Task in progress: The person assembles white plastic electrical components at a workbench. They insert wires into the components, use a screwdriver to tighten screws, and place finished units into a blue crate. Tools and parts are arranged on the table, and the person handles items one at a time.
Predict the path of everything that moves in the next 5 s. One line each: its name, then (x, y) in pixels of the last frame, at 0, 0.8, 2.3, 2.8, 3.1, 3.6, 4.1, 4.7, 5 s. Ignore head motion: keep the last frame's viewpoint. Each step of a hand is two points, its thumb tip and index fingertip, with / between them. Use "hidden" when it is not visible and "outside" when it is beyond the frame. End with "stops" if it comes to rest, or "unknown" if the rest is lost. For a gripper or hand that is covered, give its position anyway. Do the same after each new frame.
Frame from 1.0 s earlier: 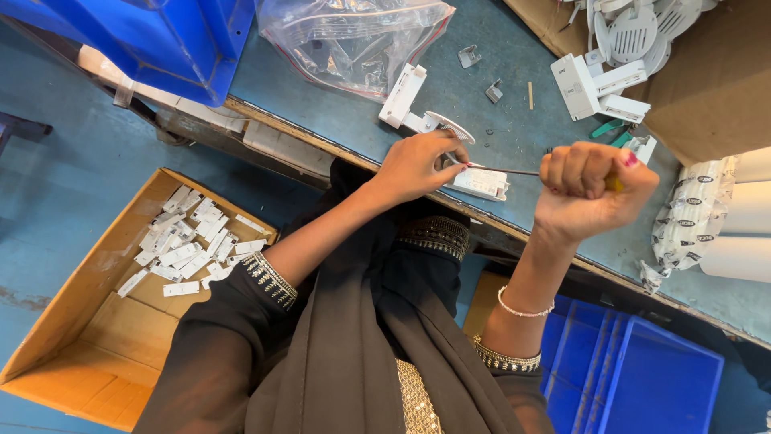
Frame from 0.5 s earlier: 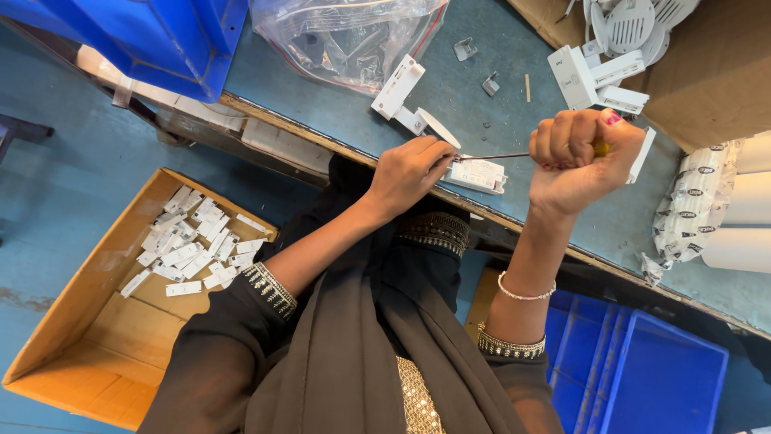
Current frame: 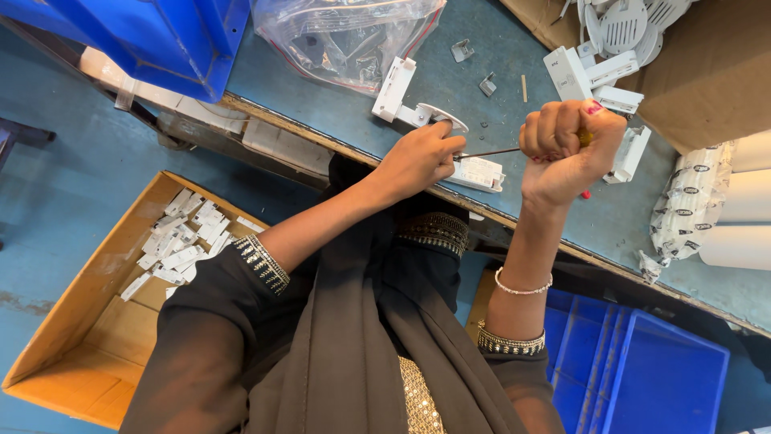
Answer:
yellow-handled screwdriver: (542, 146) (544, 148) hidden hidden (536, 117) stops
small clear plastic cover: (487, 86) (487, 86) (487, 86) (502, 98) (515, 136) (464, 160) (456, 159) (455, 162) hidden
left hand: (449, 160)/(451, 151) (450, 154)/(445, 151) (436, 154)/(442, 149) (436, 153)/(441, 144) (435, 151)/(441, 139) (434, 151)/(442, 140) (434, 151)/(440, 144) (434, 155)/(441, 145) (448, 154)/(447, 142)
right hand: (600, 106)/(577, 150) (605, 110)/(580, 154) (515, 112)/(524, 92) (512, 92)/(500, 83) (507, 137)/(511, 122) (457, 170)/(467, 151) (452, 166)/(461, 148) (454, 167)/(462, 154) (450, 162)/(458, 147)

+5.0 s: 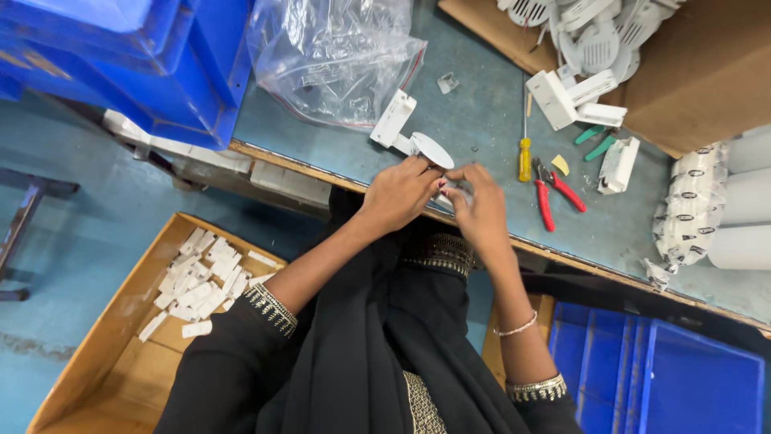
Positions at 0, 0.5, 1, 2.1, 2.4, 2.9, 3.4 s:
white track adapter and driver assembly: (434, 170) (438, 167) (434, 169) (438, 175) (480, 114) hidden hidden
left hand: (443, 183)/(441, 172) (442, 202)/(455, 178) (443, 191)/(445, 176) (443, 202)/(443, 174) (428, 130)/(437, 110) outside unknown
right hand: (446, 191)/(452, 176) (445, 202)/(462, 180) (439, 195)/(459, 182) (521, 180)/(510, 177) (513, 177)/(497, 180) (500, 167)/(486, 174) (497, 171)/(486, 175)

